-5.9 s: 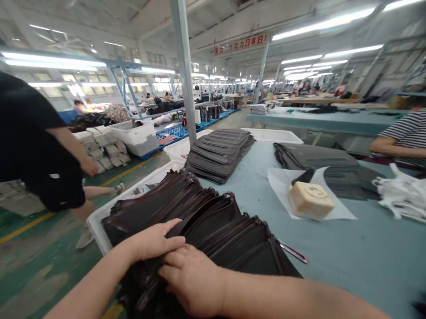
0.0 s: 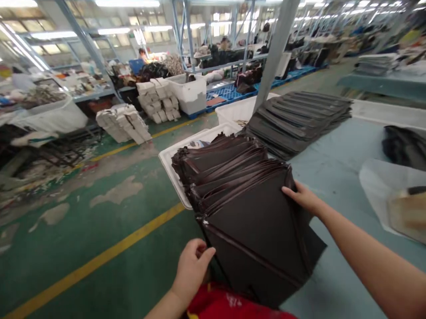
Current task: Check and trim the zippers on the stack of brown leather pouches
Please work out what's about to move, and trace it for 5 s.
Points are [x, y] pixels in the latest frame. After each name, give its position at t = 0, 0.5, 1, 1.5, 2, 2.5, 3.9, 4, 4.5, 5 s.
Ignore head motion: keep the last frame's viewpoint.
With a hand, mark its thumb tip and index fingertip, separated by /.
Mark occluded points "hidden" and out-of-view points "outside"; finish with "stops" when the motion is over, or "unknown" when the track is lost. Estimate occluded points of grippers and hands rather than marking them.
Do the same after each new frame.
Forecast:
dark brown leather pouch with zipper: [260, 241] [273, 250] [273, 251] [272, 248] [273, 249] [274, 247] [274, 238] stops
left hand: [213, 245]/[210, 248] [213, 242]/[209, 242] [210, 237]/[206, 236] [214, 241]/[216, 238] [214, 231]/[215, 226] [218, 234]/[222, 232] [211, 225]/[212, 226] [212, 227]/[212, 226] [211, 230]/[210, 228] [211, 229]/[209, 228]
right hand: [285, 188]/[288, 183] [294, 200]/[308, 186] [220, 226]/[216, 221] [219, 228]/[220, 220] [213, 227]/[215, 230] [210, 220]/[216, 223] [218, 230]/[218, 234] [218, 231]/[217, 234] [214, 229]/[212, 230] [216, 222]/[213, 225]

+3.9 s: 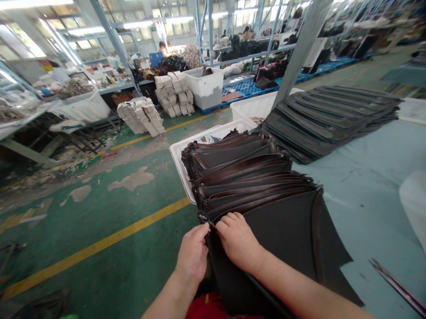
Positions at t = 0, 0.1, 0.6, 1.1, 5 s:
dark brown leather pouch with zipper: [280, 248] [280, 249] [280, 249] [279, 249] [290, 233]
right hand: [219, 230]/[219, 234] [218, 231]/[218, 234] [214, 228]/[212, 229] [218, 221]/[214, 224] [337, 198]/[331, 198]

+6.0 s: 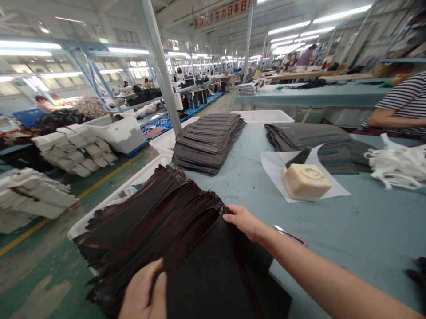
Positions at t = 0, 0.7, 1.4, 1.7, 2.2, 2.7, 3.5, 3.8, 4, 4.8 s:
dark brown leather pouch with zipper: [216, 276] [230, 271] [232, 282] [235, 285] [232, 290] [231, 286] [249, 262] [259, 242] [251, 250] [229, 273]
left hand: [163, 276]/[162, 260] [226, 217]/[230, 216] [235, 228]/[241, 225] [239, 230]/[243, 229] [243, 243]/[244, 238] [241, 240]/[244, 237] [241, 234]/[246, 229] unknown
right hand: [224, 219]/[221, 217] [231, 221]/[230, 221] [241, 234]/[242, 232] [240, 224]/[248, 232] [247, 215]/[248, 233] [248, 237]/[249, 241] [254, 237]/[254, 237] [248, 230]/[251, 235] [247, 221]/[252, 232] [222, 212]/[222, 214]

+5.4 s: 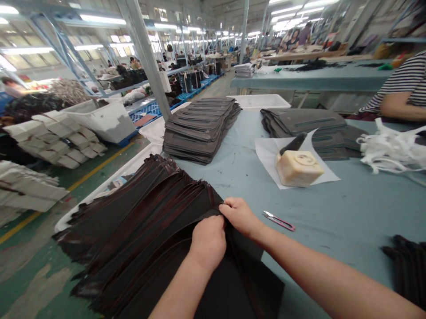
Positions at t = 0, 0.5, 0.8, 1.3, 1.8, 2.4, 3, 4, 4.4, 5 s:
dark brown leather pouch with zipper: [213, 275] [213, 281] [213, 279] [215, 278] [215, 276] [215, 274] [219, 269] [223, 259] [220, 261] [223, 275]
left hand: [222, 223]/[226, 228] [222, 231]/[228, 231] [228, 226]/[230, 227] [235, 222]/[237, 239] [231, 217]/[233, 231] [235, 216]/[236, 226] [229, 211]/[229, 216] [217, 194]/[217, 200] [218, 200]/[216, 204] [220, 219]/[214, 207]
right hand: [221, 206]/[229, 215] [220, 214]/[224, 222] [228, 218]/[227, 222] [239, 225]/[235, 224] [236, 219]/[237, 220] [235, 217]/[238, 222] [233, 215]/[234, 216] [229, 210]/[225, 201] [236, 222]/[232, 216] [274, 246]/[267, 235]

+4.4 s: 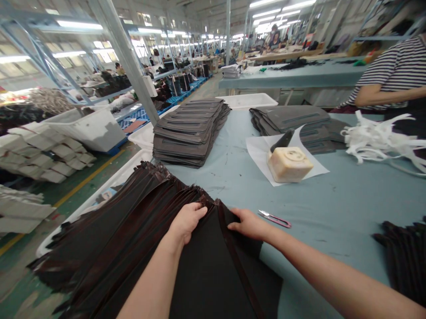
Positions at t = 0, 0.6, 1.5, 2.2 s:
dark brown leather pouch with zipper: [216, 270] [221, 285] [212, 301] [221, 308]
left hand: [210, 206]/[208, 209] [214, 224]/[208, 212] [217, 227]/[209, 219] [227, 228]/[225, 222]
right hand: [232, 226]/[227, 219] [271, 247]/[264, 236] outside/[242, 283] [282, 282]/[279, 265]

